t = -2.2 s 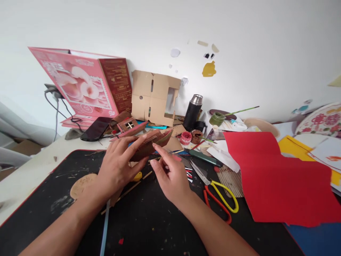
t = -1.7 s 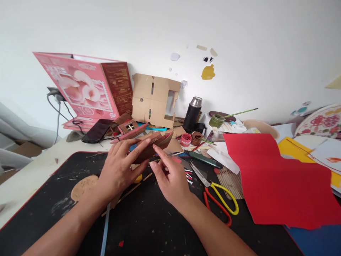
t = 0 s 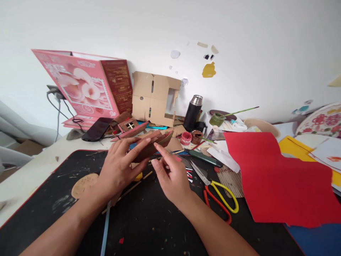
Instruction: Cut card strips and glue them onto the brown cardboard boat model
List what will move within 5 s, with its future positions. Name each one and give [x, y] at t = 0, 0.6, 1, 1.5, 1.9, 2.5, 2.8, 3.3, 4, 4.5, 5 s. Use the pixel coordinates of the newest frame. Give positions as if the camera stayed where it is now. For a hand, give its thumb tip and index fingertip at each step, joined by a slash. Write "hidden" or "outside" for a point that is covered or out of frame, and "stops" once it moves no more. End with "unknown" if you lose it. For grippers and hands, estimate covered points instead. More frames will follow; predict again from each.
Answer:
brown cardboard boat model: [151, 146] [151, 143] [150, 144] [149, 144] [149, 145] [149, 145] [149, 145] [147, 143] [142, 140] [147, 142] [146, 142]
left hand: [145, 155]/[152, 137] [146, 154]/[149, 135] [144, 153]/[143, 137] [143, 153]/[145, 139] [145, 154]/[145, 139] [144, 154]/[146, 140] [144, 154]/[146, 139] [143, 151]/[144, 137] [140, 149]/[138, 135] [143, 150]/[143, 136] [142, 150]/[143, 137]
right hand: [153, 161]/[152, 144] [157, 158]/[155, 143] [159, 157]/[157, 143] [158, 157]/[157, 143] [158, 158]/[155, 143] [156, 159]/[154, 144] [156, 159]/[155, 144] [155, 159]/[153, 145] [152, 163]/[146, 165] [152, 162]/[146, 167] [151, 163]/[145, 161]

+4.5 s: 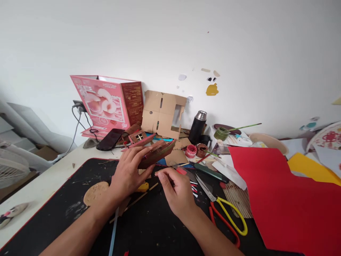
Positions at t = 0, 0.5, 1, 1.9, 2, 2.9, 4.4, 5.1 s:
right hand: [159, 172]/[154, 177] [159, 173]/[153, 172] [158, 174]/[153, 172] [158, 175]/[152, 172] [157, 175]/[152, 172] [148, 189]/[146, 168] [145, 194]/[143, 170] [150, 181]/[147, 184]

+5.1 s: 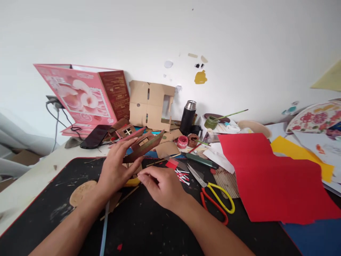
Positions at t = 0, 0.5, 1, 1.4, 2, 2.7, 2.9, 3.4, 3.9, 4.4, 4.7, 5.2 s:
brown cardboard boat model: [144, 146] [147, 148] [149, 151] [150, 151] [149, 151] [150, 152] [148, 150] [148, 151] [148, 149] stops
left hand: [141, 155]/[139, 138] [143, 157]/[144, 141] [145, 159]/[147, 143] [145, 160]/[148, 143] [145, 160]/[148, 144] [145, 160]/[148, 145] [144, 159]/[147, 143] [143, 158]/[146, 143] [142, 158]/[144, 143] [142, 157]/[144, 142] stops
right hand: [140, 175]/[137, 179] [151, 163]/[150, 150] [151, 163]/[150, 148] [150, 164]/[150, 148] [150, 164]/[150, 149] [151, 164]/[150, 149] [153, 165]/[145, 166] [151, 166]/[144, 171] [151, 166]/[145, 171] [151, 166]/[145, 171] stops

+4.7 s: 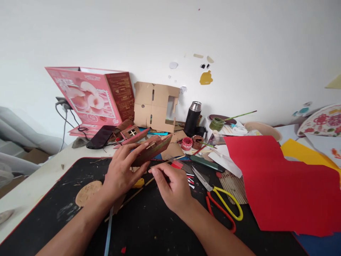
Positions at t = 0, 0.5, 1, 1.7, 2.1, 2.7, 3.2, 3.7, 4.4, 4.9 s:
right hand: [153, 169]/[148, 174] [153, 169]/[148, 174] [153, 170]/[146, 175] [153, 169]/[148, 174] [155, 167]/[150, 162] [155, 165]/[155, 150] [155, 165]/[154, 150] [155, 166]/[154, 151] [162, 159]/[157, 152] [161, 160]/[156, 153]

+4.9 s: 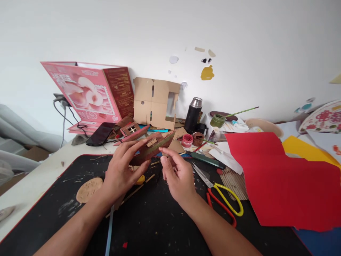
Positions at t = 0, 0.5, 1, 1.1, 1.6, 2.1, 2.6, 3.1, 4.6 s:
brown cardboard boat model: [152, 148] [152, 148] [152, 146] [152, 146] [152, 147] [155, 148] [158, 148] [158, 148] [152, 163]
left hand: [147, 157]/[148, 140] [147, 156]/[147, 140] [147, 156]/[145, 139] [147, 156]/[145, 139] [146, 156]/[144, 139] [147, 159]/[147, 140] [150, 160]/[155, 147] [150, 159]/[153, 145] [145, 158]/[156, 149]
right hand: [162, 157]/[157, 150] [160, 159]/[155, 152] [162, 157]/[156, 154] [161, 158]/[155, 155] [163, 154]/[158, 162] [166, 148]/[162, 157] [170, 146]/[163, 159] [175, 145]/[164, 160] [168, 148]/[165, 167]

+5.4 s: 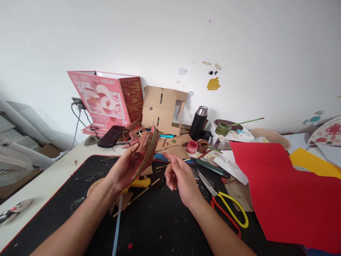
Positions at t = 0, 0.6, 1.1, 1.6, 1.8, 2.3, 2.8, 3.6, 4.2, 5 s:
brown cardboard boat model: [145, 153] [149, 154] [151, 157] [153, 161] stops
left hand: [141, 145]/[149, 142] [147, 150]/[151, 150] unknown
right hand: [173, 154]/[161, 156] [167, 157]/[162, 156] [165, 160]/[166, 161] [164, 162]/[166, 164] stops

